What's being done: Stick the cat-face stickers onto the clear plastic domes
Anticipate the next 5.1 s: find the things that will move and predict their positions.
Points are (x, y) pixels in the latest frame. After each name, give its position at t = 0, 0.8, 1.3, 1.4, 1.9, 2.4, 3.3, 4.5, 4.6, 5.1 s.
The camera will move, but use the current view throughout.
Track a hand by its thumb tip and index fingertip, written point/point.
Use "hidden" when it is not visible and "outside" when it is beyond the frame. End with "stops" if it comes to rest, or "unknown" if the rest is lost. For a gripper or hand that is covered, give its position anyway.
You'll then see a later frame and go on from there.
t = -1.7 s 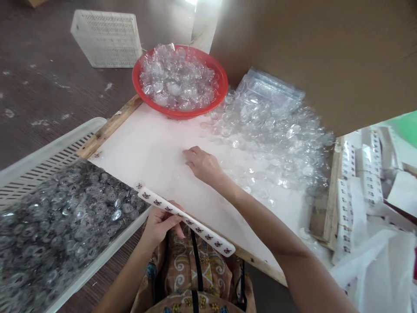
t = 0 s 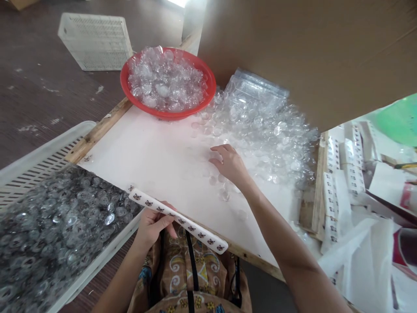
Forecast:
right hand: (211, 158)/(209, 150) (208, 172)/(201, 168) (210, 167)/(203, 162) (209, 170)/(204, 163) (213, 173)/(208, 172) (219, 172)/(215, 167) (225, 173)/(221, 169) (227, 169)/(220, 162) (228, 170)/(220, 161) (230, 170)/(224, 164)

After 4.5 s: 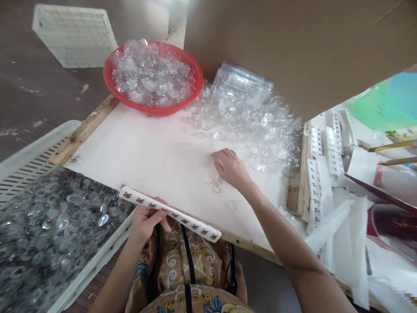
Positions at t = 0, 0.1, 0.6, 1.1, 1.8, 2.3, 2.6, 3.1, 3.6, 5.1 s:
right hand: (218, 162)/(211, 156) (219, 163)/(211, 155) (221, 163)/(215, 158) (229, 172)/(224, 167) (226, 190)/(220, 188) (228, 195)/(221, 189) (225, 193)/(218, 187) (230, 186)/(224, 180) (231, 177)/(223, 172) (235, 191)/(229, 187)

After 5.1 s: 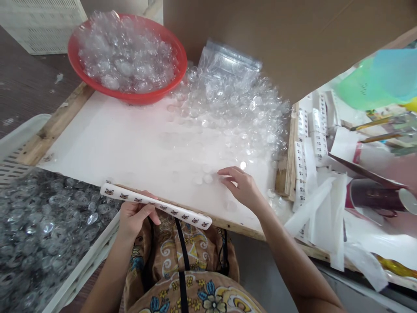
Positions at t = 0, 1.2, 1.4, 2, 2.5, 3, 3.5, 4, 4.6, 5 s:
right hand: (224, 179)/(219, 176) (233, 153)/(225, 150) (239, 152)/(229, 151) (221, 153)/(214, 150) (223, 153)/(222, 150) (175, 179)/(171, 179) (180, 172)/(174, 171) (129, 186)/(124, 183) (188, 179)/(183, 161) (199, 188)/(204, 161)

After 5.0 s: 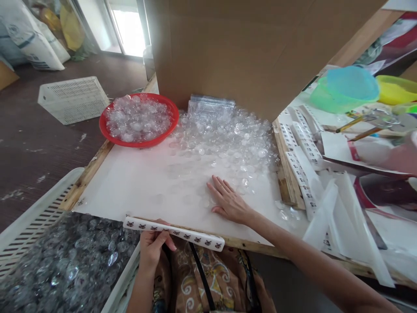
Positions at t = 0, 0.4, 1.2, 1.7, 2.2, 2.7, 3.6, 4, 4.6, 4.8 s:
right hand: (210, 211)/(208, 184) (175, 213)/(175, 182) (207, 198)/(201, 192) (211, 189)/(207, 188) (217, 182)/(212, 177) (218, 185)/(213, 180) (230, 191)/(223, 188) (222, 192)/(211, 188) (219, 187)/(213, 189) (216, 190)/(210, 187)

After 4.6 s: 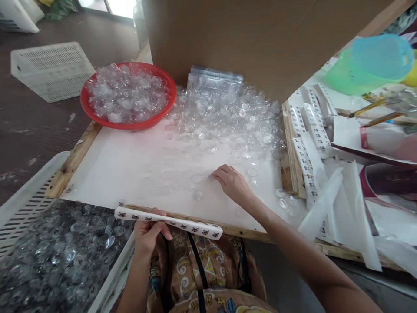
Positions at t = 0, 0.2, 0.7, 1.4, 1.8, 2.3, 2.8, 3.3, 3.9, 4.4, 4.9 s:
right hand: (218, 175)/(212, 176) (215, 178)/(209, 174) (220, 177)/(213, 176) (211, 187)/(207, 184) (243, 181)/(238, 175) (232, 172)/(231, 167) (248, 175)/(246, 171) (253, 176)/(246, 175) (235, 183)/(228, 182) (229, 179)/(225, 176) (236, 176)/(232, 177)

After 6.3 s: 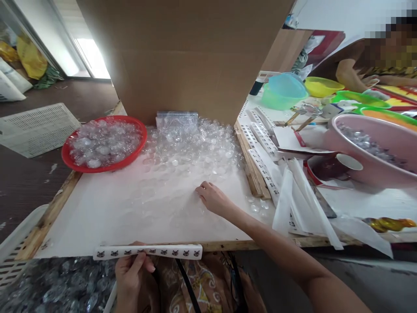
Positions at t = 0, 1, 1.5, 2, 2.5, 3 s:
right hand: (202, 195)/(198, 195) (213, 194)/(207, 188) (222, 200)/(219, 195) (229, 194)/(221, 194) (206, 196)/(201, 194) (217, 186)/(214, 185)

